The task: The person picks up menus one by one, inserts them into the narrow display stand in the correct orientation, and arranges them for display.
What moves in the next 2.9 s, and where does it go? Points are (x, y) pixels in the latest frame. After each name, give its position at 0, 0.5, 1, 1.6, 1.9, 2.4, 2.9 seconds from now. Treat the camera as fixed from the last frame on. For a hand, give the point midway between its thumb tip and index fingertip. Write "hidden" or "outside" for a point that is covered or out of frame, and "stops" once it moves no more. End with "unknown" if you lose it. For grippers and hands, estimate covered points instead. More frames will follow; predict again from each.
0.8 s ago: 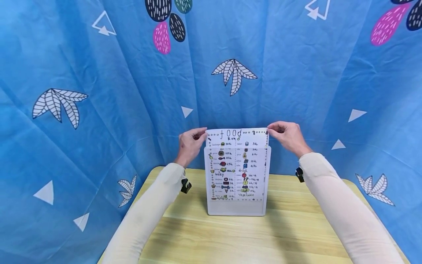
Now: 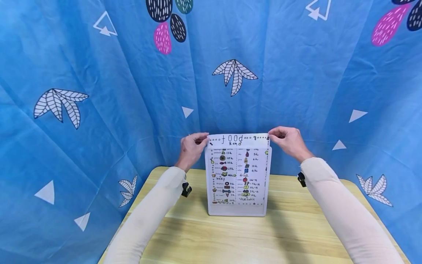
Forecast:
hand-drawn paper food menu: (237, 172) (237, 175) (237, 176) (237, 179) (237, 180) stops
left hand: (206, 136) (207, 140) (207, 142) (207, 145) (207, 146) stops
right hand: (267, 136) (266, 139) (266, 141) (266, 144) (265, 145) (265, 147) unknown

